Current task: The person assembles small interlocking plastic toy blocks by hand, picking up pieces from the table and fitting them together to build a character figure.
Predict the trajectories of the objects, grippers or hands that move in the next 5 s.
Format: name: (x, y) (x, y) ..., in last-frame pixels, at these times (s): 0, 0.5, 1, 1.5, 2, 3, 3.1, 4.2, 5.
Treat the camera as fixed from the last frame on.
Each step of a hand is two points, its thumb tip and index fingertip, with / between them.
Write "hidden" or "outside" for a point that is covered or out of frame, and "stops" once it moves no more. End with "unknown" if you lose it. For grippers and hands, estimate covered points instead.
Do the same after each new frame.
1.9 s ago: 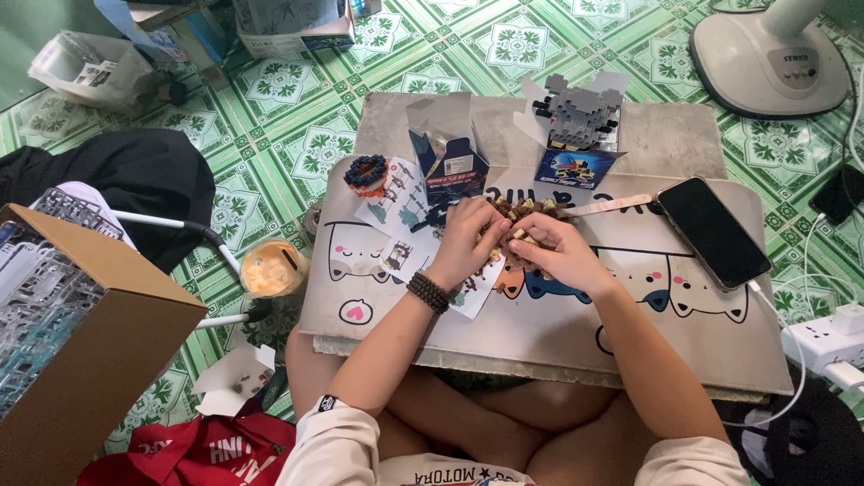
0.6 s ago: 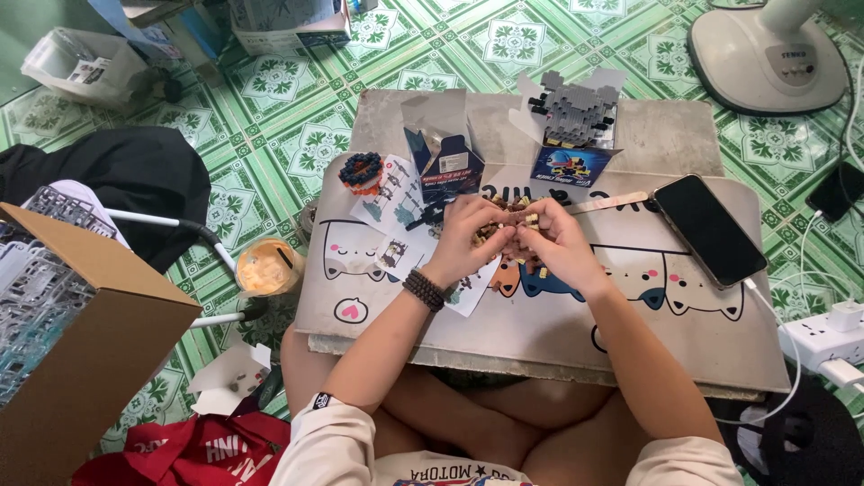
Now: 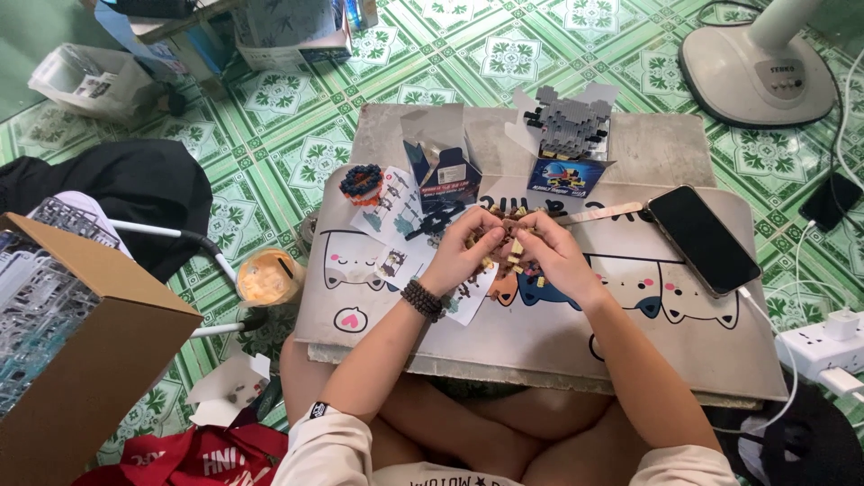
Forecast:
left hand: (503, 229)/(502, 232) (507, 230)/(511, 235) (500, 228)/(504, 232) (499, 224)/(506, 223) (494, 221)/(496, 204) (504, 229)/(503, 220) (504, 231)/(504, 218) (496, 227)/(503, 211) (507, 231)/(504, 234)

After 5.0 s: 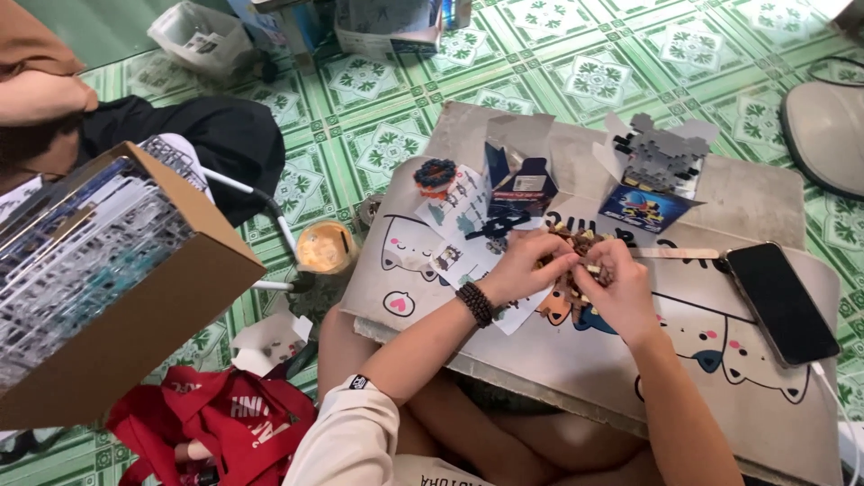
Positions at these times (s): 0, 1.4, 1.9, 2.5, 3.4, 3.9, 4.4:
small brown and yellow block assembly: (589, 266) (577, 256) (576, 251) (570, 256) (563, 261) (562, 273) (561, 263)
left hand: (576, 257)/(572, 259) (564, 246)/(562, 252) (557, 249)/(558, 246) (565, 252)/(563, 251) (555, 253)/(552, 262) (550, 247)/(542, 258) (557, 253)/(551, 261)
right hand: (578, 261)/(591, 262) (588, 257)/(579, 257) (592, 249)/(577, 244) (567, 265)/(566, 267) (570, 262)/(561, 268) stops

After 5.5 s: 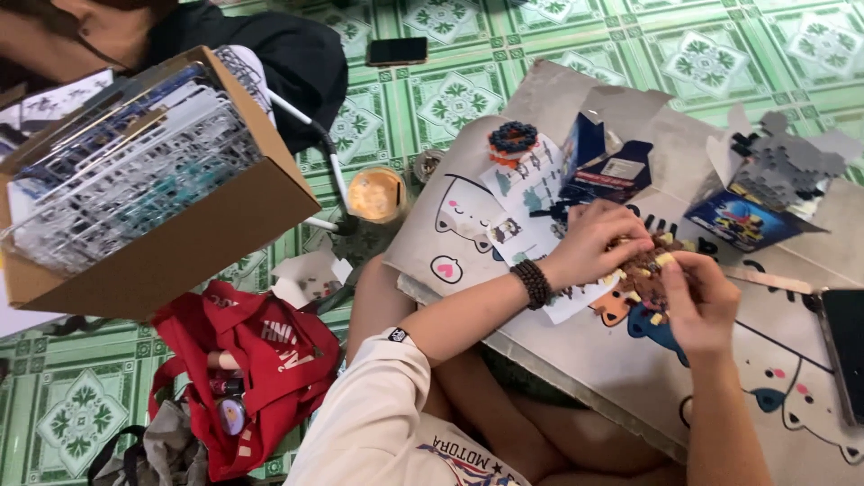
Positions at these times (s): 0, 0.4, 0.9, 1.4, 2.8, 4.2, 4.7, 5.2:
left hand: (647, 243)/(647, 250) (636, 259)/(644, 257) (656, 263)/(652, 271) (653, 254)/(643, 260) (652, 257)/(658, 263) stops
right hand: (673, 265)/(668, 263) (689, 256)/(692, 260) (668, 268)/(669, 274) (665, 258)/(660, 274) (672, 259)/(671, 252) (682, 264)/(680, 258) (673, 263)/(667, 268) (664, 267)/(663, 264)

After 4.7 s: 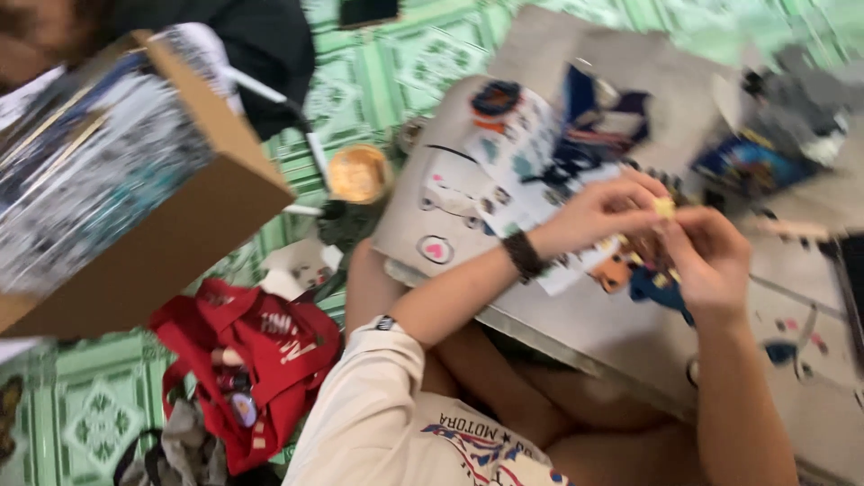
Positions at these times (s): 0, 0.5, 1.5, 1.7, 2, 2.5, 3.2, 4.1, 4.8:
small brown and yellow block assembly: (664, 208) (657, 211) (664, 222) (665, 214) (664, 213) (668, 216) (661, 210) (657, 203) (723, 198)
left hand: (656, 218)/(657, 219) (649, 222)/(655, 221) (653, 234)/(650, 236) (654, 228)/(657, 218) (652, 226)/(654, 217) (657, 224)/(673, 202) (659, 220)/(672, 195) (646, 202)/(650, 202) (640, 194)/(647, 185)
right hand: (670, 223)/(664, 229) (661, 227)/(659, 224) (668, 232)/(666, 247) (667, 225)/(665, 238) (665, 223)/(666, 222) (668, 219)/(662, 219) (666, 214)/(652, 207) (659, 208)/(663, 206) (728, 199)/(724, 198)

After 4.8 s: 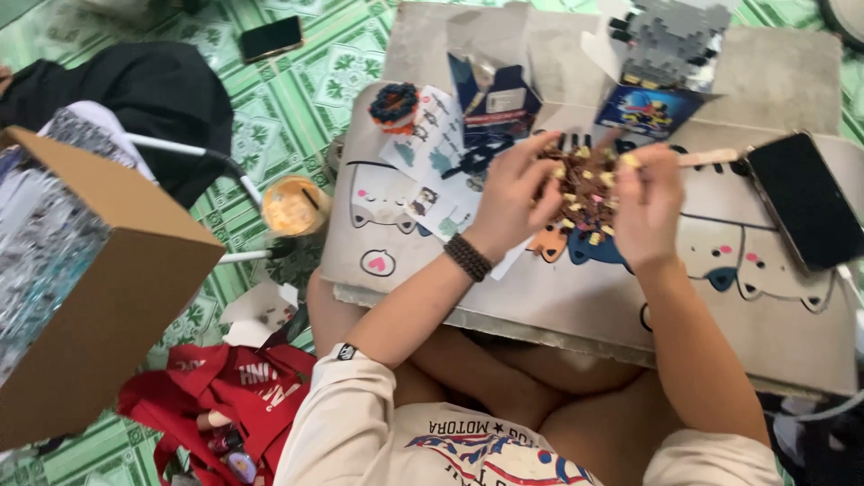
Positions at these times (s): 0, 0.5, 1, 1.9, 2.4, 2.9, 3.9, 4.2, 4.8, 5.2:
small brown and yellow block assembly: (630, 161) (660, 152) (620, 166) (585, 189) (582, 194) (583, 195) (596, 190) (579, 196) (574, 188) (577, 197)
left hand: (554, 176)/(557, 166) (571, 196)/(574, 186) (544, 168)/(560, 161) (566, 190)/(568, 189) (568, 203)/(576, 202) (566, 191)/(572, 193) (558, 195)/(561, 198) (558, 192)/(565, 191) (561, 190)/(566, 188) (572, 199)/(567, 198)
right hand: (634, 161)/(632, 161) (665, 158)/(676, 151) (630, 166)/(622, 155) (590, 192)/(600, 187) (595, 197)/(593, 192) (579, 203)/(579, 208) (592, 197)/(597, 202) (575, 207)/(577, 210) (571, 203)/(569, 192) (572, 207)/(576, 200)

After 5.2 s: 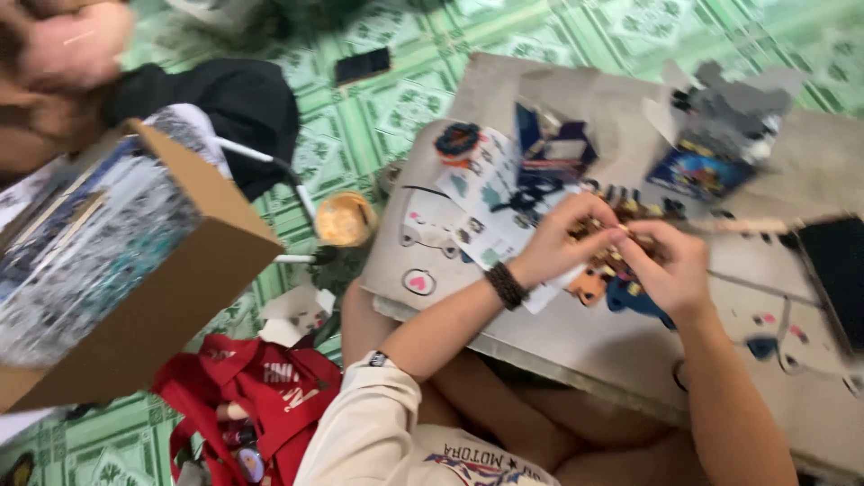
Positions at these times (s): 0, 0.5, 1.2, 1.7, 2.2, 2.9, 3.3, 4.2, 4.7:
small brown and yellow block assembly: (624, 229) (609, 234) (617, 247) (619, 230) (613, 231) (608, 233) (610, 223) (598, 226) (524, 275)
left hand: (621, 231)/(615, 230) (608, 233)/(601, 230) (600, 224)/(601, 229) (603, 223)/(601, 219) (600, 214)/(598, 221) (605, 217)/(603, 222) (603, 214)/(597, 232) (594, 215)/(595, 233) (514, 242)/(513, 270)
right hand: (617, 240)/(621, 234) (606, 240)/(607, 236) (607, 255)/(613, 260) (602, 239)/(606, 231) (607, 237)/(599, 241) (592, 235)/(600, 253) (608, 226)/(607, 236) (599, 242)/(595, 225) (556, 477)/(554, 478)

